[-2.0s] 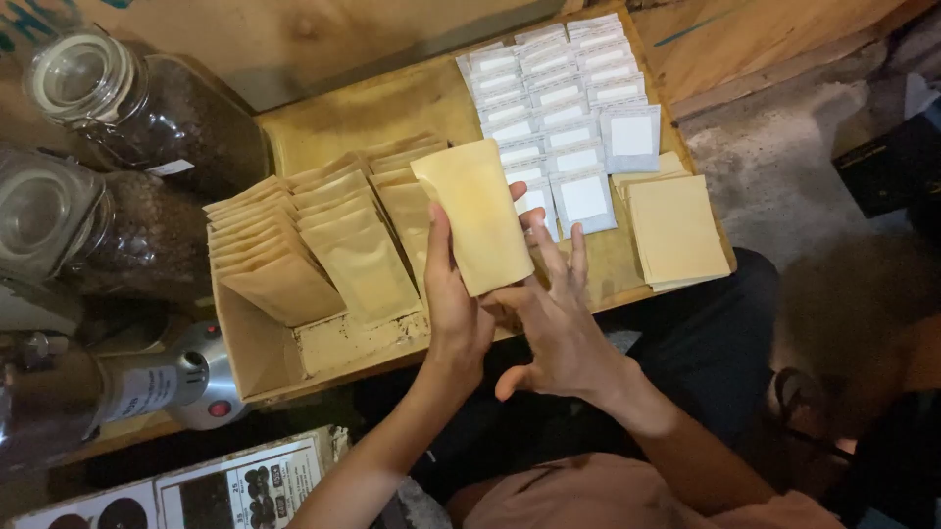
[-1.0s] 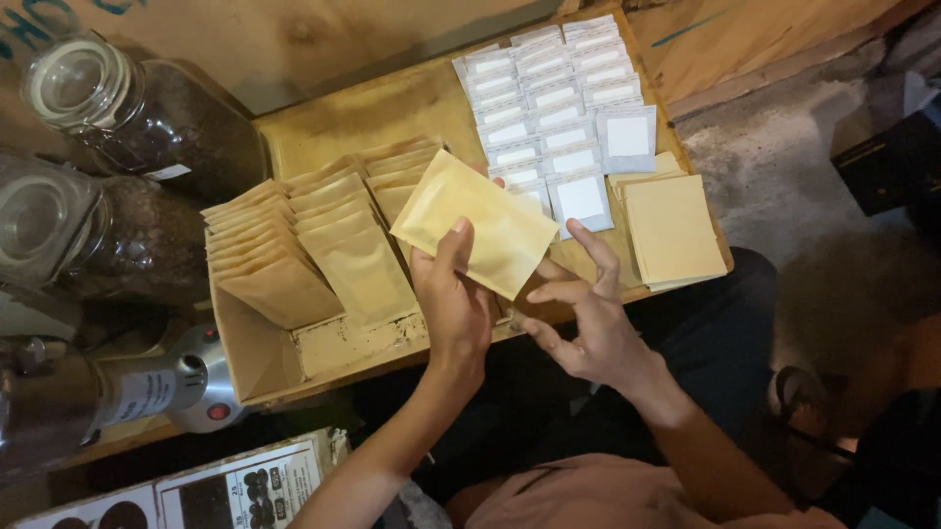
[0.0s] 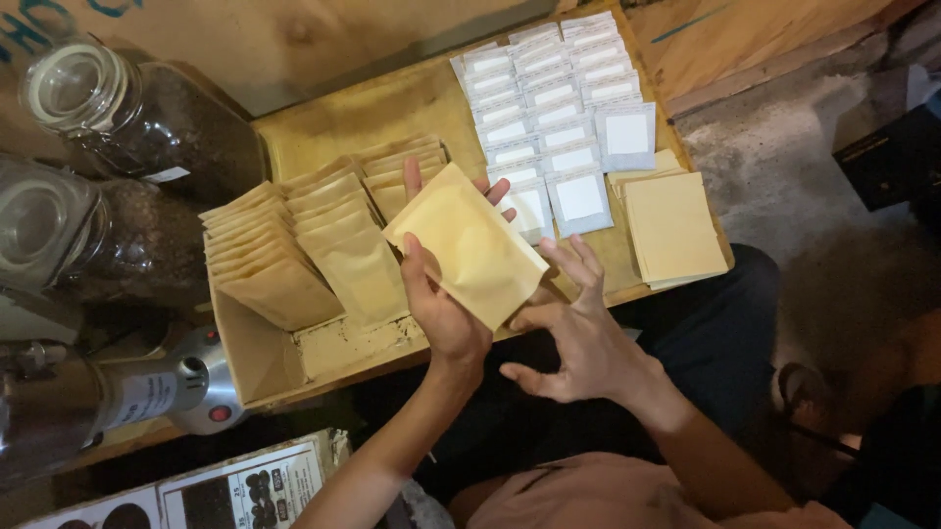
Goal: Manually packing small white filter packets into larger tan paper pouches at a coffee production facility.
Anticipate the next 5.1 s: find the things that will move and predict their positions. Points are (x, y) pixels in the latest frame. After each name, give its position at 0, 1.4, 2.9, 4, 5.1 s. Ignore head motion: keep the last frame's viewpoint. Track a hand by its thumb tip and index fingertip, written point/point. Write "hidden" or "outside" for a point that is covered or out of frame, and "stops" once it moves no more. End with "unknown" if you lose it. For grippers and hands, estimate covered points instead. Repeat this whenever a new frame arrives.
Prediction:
tan paper pouch: (466, 245) (467, 252) (529, 224) (533, 248) (538, 247)
left hand: (403, 237)/(409, 168) (399, 224)/(451, 175) (386, 225)/(460, 193) (497, 227)/(501, 221) (498, 223)/(505, 220)
right hand: (495, 368)/(518, 324) (478, 409)/(504, 324) (556, 225)/(563, 208) (555, 218)/(559, 212) (562, 212)/(562, 229)

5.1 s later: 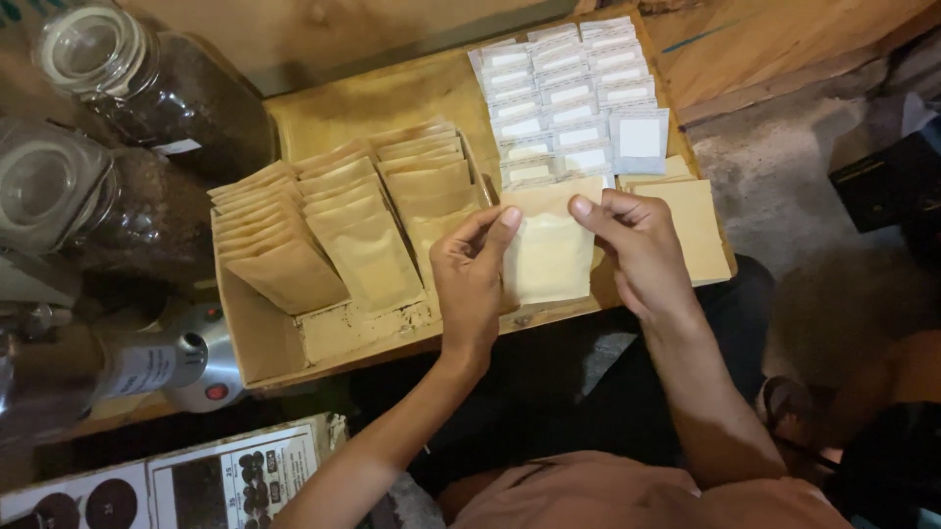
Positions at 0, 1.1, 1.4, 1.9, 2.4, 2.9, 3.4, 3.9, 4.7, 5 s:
tan paper pouch: (550, 242) (393, 244) (365, 273) (380, 288) (376, 291) (373, 284) stops
tan paper pouch: (694, 231) (694, 231) (694, 231) (694, 231) (694, 231) (694, 231) (663, 242) (681, 238) (573, 248) (588, 234)
left hand: (518, 213)/(524, 211) (486, 323)/(477, 312) (376, 366)/(367, 359) (368, 367)/(359, 361) (371, 366)/(359, 358) (371, 366)/(358, 358) (411, 339)/(396, 337) (568, 263)/(559, 257) (567, 220)/(573, 228) (574, 231)/(572, 239)
right hand: (579, 206)/(578, 224) (379, 230)/(373, 206) (360, 260)/(344, 242) (366, 257)/(354, 249) (364, 252)/(344, 250) (510, 189)/(514, 178) (678, 244)/(712, 227) (701, 245)/(724, 221) (600, 291)/(608, 275) (634, 259)/(643, 236)

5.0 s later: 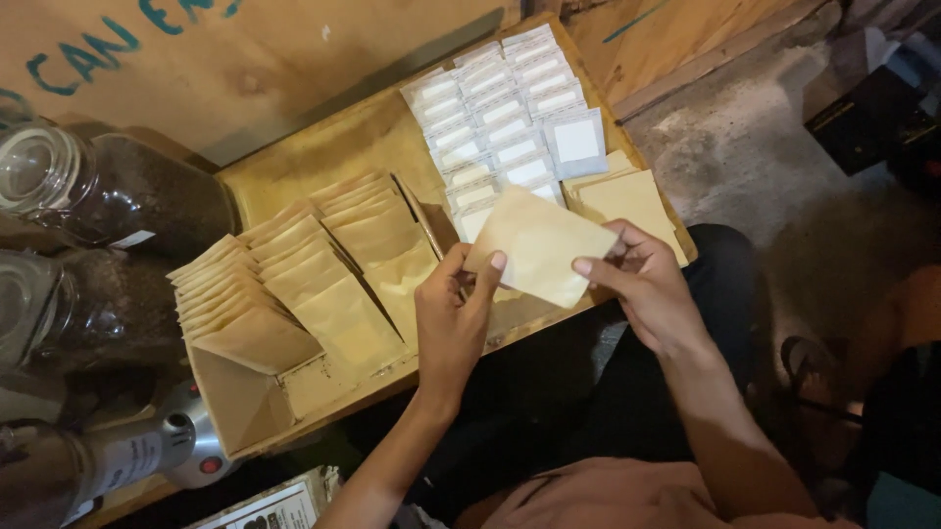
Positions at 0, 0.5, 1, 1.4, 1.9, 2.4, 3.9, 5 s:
tan paper pouch: (540, 247) (514, 247) (504, 245) (514, 250) (519, 254) (519, 267) (525, 274) (525, 278)
left hand: (500, 258)/(503, 264) (471, 250)/(475, 246) (454, 251)/(463, 252) (463, 252)/(472, 256) (483, 262)/(481, 250) (501, 276)/(495, 255) (482, 262)/(503, 263) (468, 259)/(495, 272)
right hand: (575, 269)/(582, 244) (560, 242)/(602, 232) (557, 248)/(564, 246) (569, 261)/(564, 256) (596, 254)/(579, 248) (606, 251)/(580, 254) (607, 250)/(582, 263) (621, 275)/(581, 273)

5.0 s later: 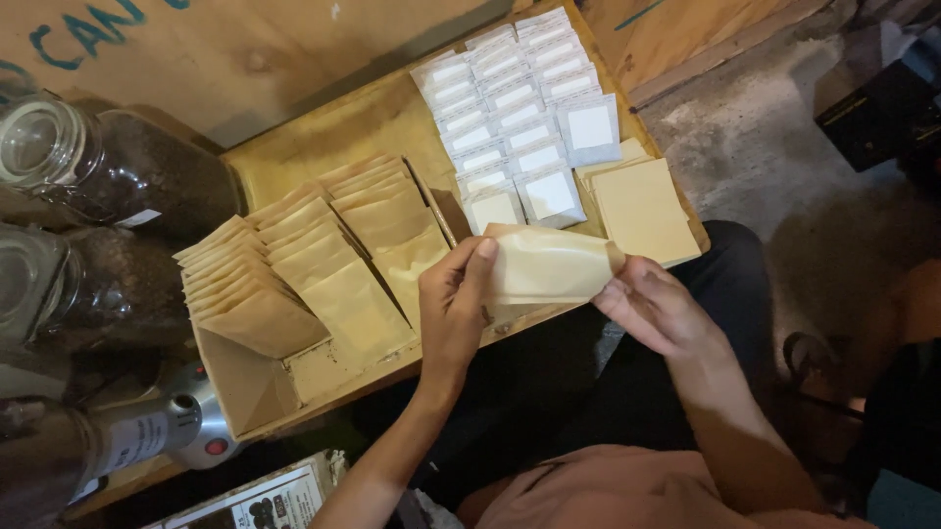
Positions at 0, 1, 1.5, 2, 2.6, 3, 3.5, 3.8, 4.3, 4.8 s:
tan paper pouch: (545, 266) (367, 267) (349, 252) (398, 257) (398, 255) (395, 254) (390, 258) (396, 257) (402, 256) (410, 257)
white filter packet: (551, 197) (551, 197) (551, 197) (545, 204) (546, 205) (557, 206) (527, 247) (496, 296) (472, 306) (474, 300)
left hand: (490, 245)/(516, 259) (339, 229)/(289, 215) (310, 219)/(280, 214) (332, 244)/(353, 212) (334, 239)/(357, 213) (329, 244)/(354, 215) (315, 252)/(350, 222) (325, 250)/(355, 220) (327, 248)/(366, 213) (342, 241)/(369, 207)
right hand: (638, 267)/(597, 264) (442, 419)/(425, 317) (551, 239)/(563, 191) (549, 235)/(581, 184) (544, 235)/(570, 202) (566, 225)/(584, 206) (550, 265)/(567, 224) (539, 279)/(537, 282) (522, 297)/(511, 302) (524, 289)/(509, 295)

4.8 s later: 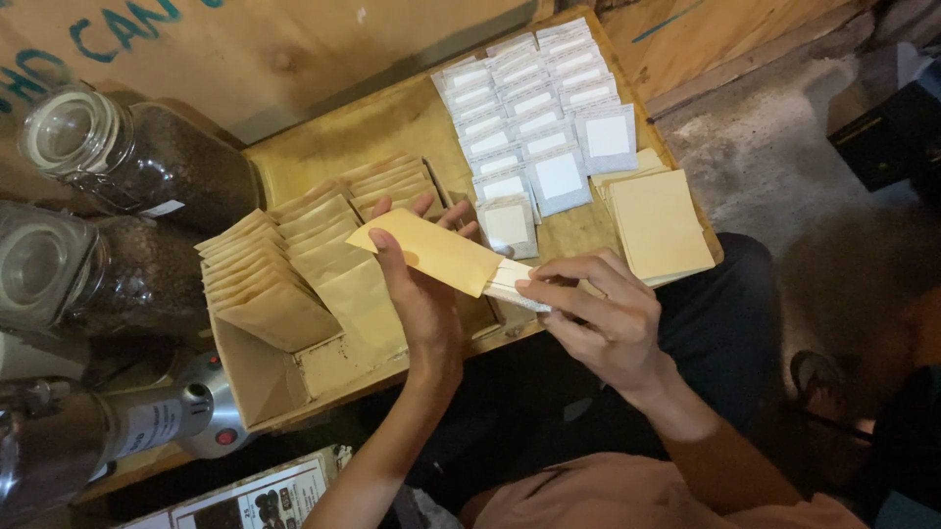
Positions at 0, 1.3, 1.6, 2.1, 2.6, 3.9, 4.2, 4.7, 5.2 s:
tan paper pouch: (428, 251) (430, 256) (425, 252) (412, 255) (409, 254) (407, 252) (415, 247) (428, 239) (444, 240)
white filter packet: (510, 282) (495, 291) (483, 291) (472, 293) (465, 302) (447, 307) (470, 296) (484, 277) (486, 271)
left hand: (364, 232)/(389, 201) (358, 237)/(398, 208) (367, 241)/(406, 208) (333, 247)/(366, 196) (330, 251)/(372, 200) (341, 238)/(377, 194) (356, 237)/(366, 194) (417, 222)/(383, 194) (421, 220)/(406, 211)
right hand: (540, 287)/(525, 291) (517, 282)/(512, 289) (498, 282)/(494, 286) (484, 317)/(471, 313) (484, 327)/(471, 320) (487, 328)/(471, 323) (497, 332)/(479, 322) (499, 322)/(490, 310) (482, 293)/(506, 271)

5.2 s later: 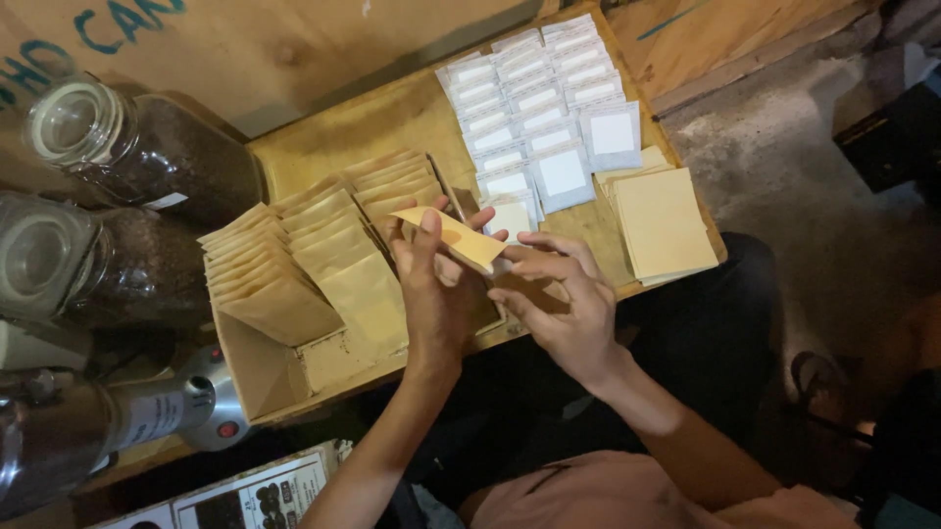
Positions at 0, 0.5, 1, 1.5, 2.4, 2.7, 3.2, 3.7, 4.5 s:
tan paper pouch: (450, 237) (452, 238) (451, 239) (422, 254) (431, 233) (469, 200) (419, 255) stops
white filter packet: (493, 267) (499, 267) (495, 275) (479, 300) hidden hidden hidden hidden hidden
left hand: (427, 216)/(411, 207) (415, 214)/(415, 205) (409, 214)/(422, 203) (360, 233)/(364, 184) (379, 237)/(427, 194) (425, 233)/(371, 187) (378, 242)/(386, 177) (338, 238)/(387, 185) (364, 232)/(380, 179)
right hand: (488, 290)/(512, 268) (510, 254)/(518, 261) (513, 261)/(515, 266) (496, 277)/(495, 289) (479, 294)/(504, 275) (516, 242)/(552, 226) (493, 289)/(515, 282) (498, 294)/(504, 289) (495, 312)/(475, 301)

